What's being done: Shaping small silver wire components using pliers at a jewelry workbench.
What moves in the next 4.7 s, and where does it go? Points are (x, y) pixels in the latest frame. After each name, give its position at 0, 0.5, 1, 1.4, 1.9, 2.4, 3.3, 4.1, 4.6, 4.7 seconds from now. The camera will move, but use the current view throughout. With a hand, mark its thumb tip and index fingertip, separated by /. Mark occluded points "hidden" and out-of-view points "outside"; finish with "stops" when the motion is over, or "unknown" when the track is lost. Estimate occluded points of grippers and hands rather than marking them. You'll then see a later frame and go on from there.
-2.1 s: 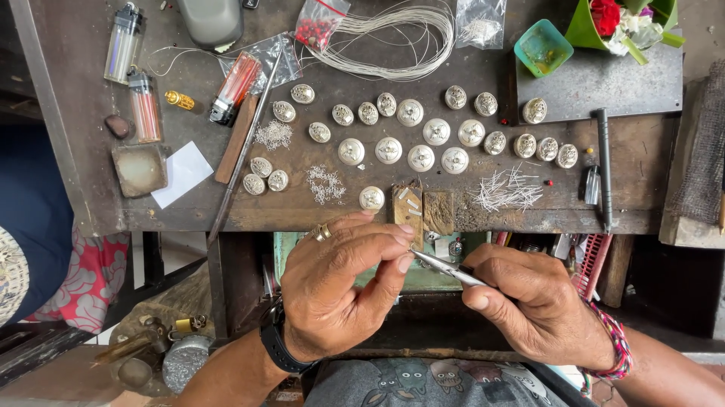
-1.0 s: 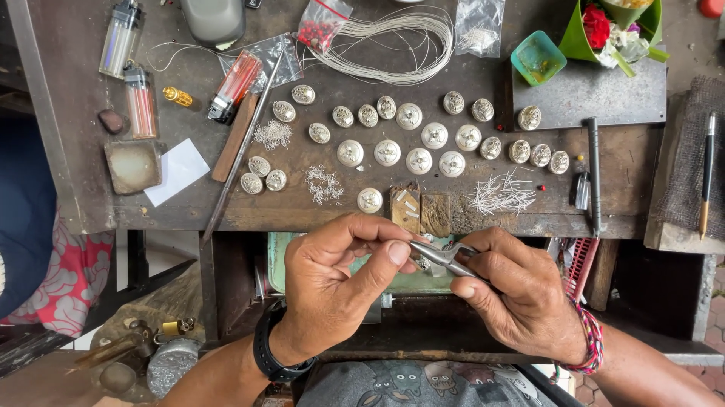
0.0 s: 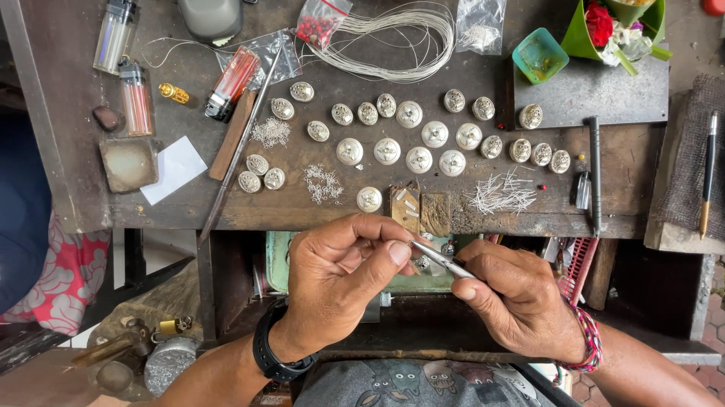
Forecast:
steel needle-nose pliers: (455, 268) (453, 275) (478, 275) (519, 253) (526, 235) (562, 210) (506, 203) (558, 240) (535, 308) (535, 310)
left hand: (402, 247)/(406, 244) (398, 258)/(405, 254) (378, 249)/(389, 241) (337, 220)/(341, 225) (312, 205)/(314, 210) (311, 188)/(315, 190) (463, 260)/(458, 254) (441, 286)/(452, 244) (432, 302)/(449, 284) (434, 300)/(446, 288)
right hand: (461, 285)/(473, 293) (464, 301)/(469, 301) (489, 313)/(499, 310) (522, 285)/(531, 282) (528, 263)/(536, 257) (560, 238)/(551, 238) (513, 214)/(543, 215) (479, 261)/(538, 282) (472, 293)/(471, 299) (468, 293)/(469, 295)

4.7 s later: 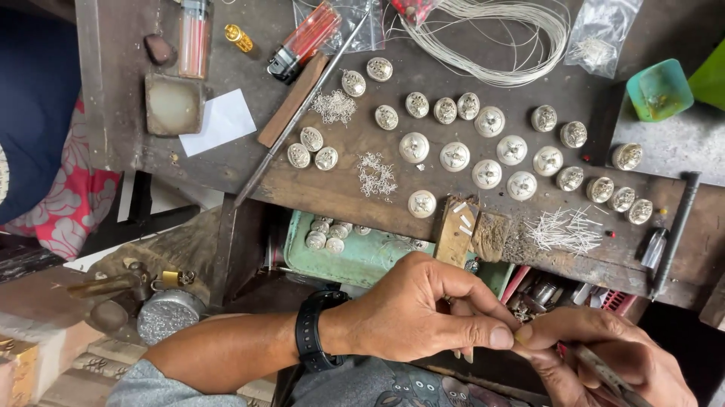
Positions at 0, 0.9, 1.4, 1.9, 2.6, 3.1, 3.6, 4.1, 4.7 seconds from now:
steel needle-nose pliers: (606, 373) (519, 324) (510, 326) (517, 327) (524, 323) (528, 323) (518, 319) (518, 315) (531, 317)
left hand: (504, 339)/(516, 327) (487, 294)/(495, 286) (491, 297)/(500, 294) (491, 302)/(497, 294) (491, 303)/(498, 297) (496, 306)/(499, 295) (494, 306)/(494, 294) (491, 297)/(492, 288) (495, 293)/(501, 285)
right hand: (525, 332)/(527, 335) (554, 346)/(542, 366) (543, 344)/(538, 369) (530, 355)/(522, 356) (540, 351)/(531, 359) (556, 351)/(523, 373) (521, 342)/(518, 336) (520, 335)/(522, 330) (541, 342)/(539, 347)

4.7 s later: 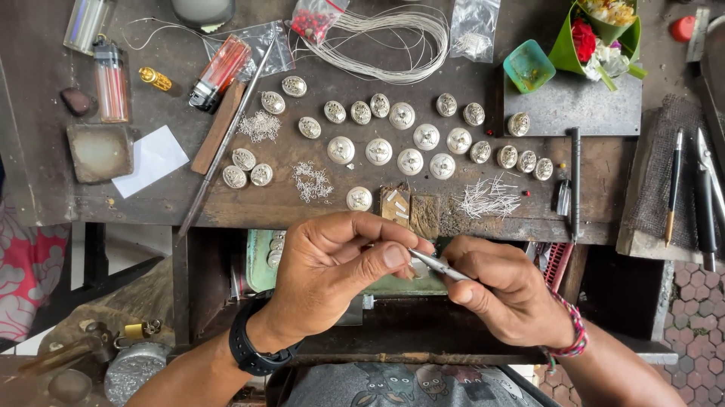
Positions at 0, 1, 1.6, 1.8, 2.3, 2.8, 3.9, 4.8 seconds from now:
steel needle-nose pliers: (451, 272) (444, 265) (471, 275) (470, 276) (461, 270) (446, 271) stops
small silver wire piece: (409, 250) (402, 242) (419, 265) (422, 266) (417, 253) (407, 248) stops
left hand: (404, 253)/(412, 246) (398, 245)/(407, 242) (412, 262)/(431, 259) (415, 262)/(431, 258) (416, 259)/(423, 247) (406, 253)/(416, 242) (399, 245)/(412, 242) (410, 256)/(412, 231)
right hand: (457, 289)/(465, 298) (448, 284)/(458, 288) (491, 292)/(505, 296) (494, 290)/(510, 295) (477, 286)/(481, 292) (457, 287)/(466, 294) (452, 292)/(460, 295) (458, 290)/(470, 300)

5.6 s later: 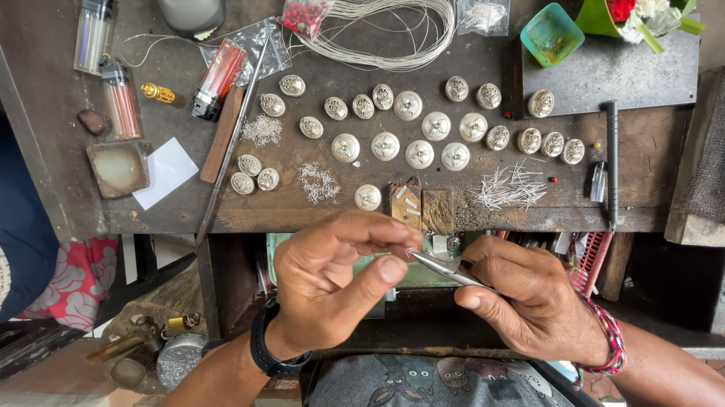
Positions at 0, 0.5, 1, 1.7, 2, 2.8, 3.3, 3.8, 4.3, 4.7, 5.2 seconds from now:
steel needle-nose pliers: (457, 276) (443, 278) (436, 280) (448, 281) (449, 282) (445, 286) (440, 289) (435, 285) (435, 283) (440, 279) (437, 271)
small silver wire piece: (409, 251) (398, 254) (393, 256) (401, 260) (401, 260) (400, 263) (397, 262) (393, 260) (394, 259) (393, 256) (390, 247)
left hand: (398, 262)/(402, 239) (381, 245)/(375, 228) (381, 245)/(371, 225) (387, 249)/(396, 244) (387, 249)/(395, 250) (388, 257)/(389, 252) (386, 259)/(384, 251) (377, 251)/(393, 258) (380, 253)/(390, 260) (368, 244)/(383, 251) (371, 242)/(383, 248)
right hand: (464, 295)/(481, 297) (458, 302)/(462, 328) (450, 300)/(454, 332) (472, 293)/(493, 330) (476, 296)/(492, 331) (464, 307)/(472, 341) (452, 311)/(465, 333) (450, 304)/(454, 337) (453, 300)/(461, 336) (450, 298)/(456, 301) (444, 292)/(443, 278)

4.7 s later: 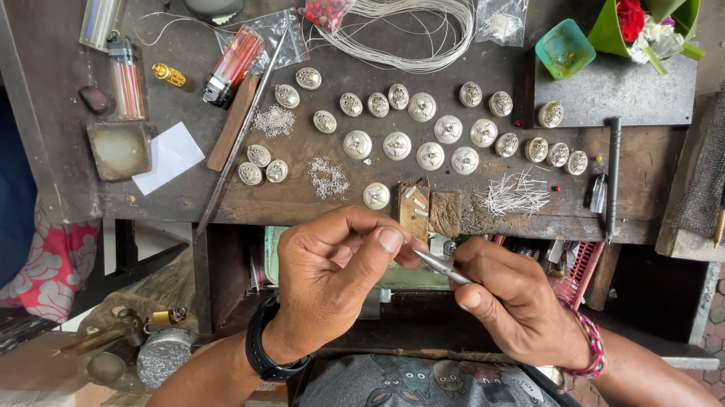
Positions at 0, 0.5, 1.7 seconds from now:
right hand: (467, 293)/(467, 298) (458, 288)/(454, 276) (458, 283)/(466, 287)

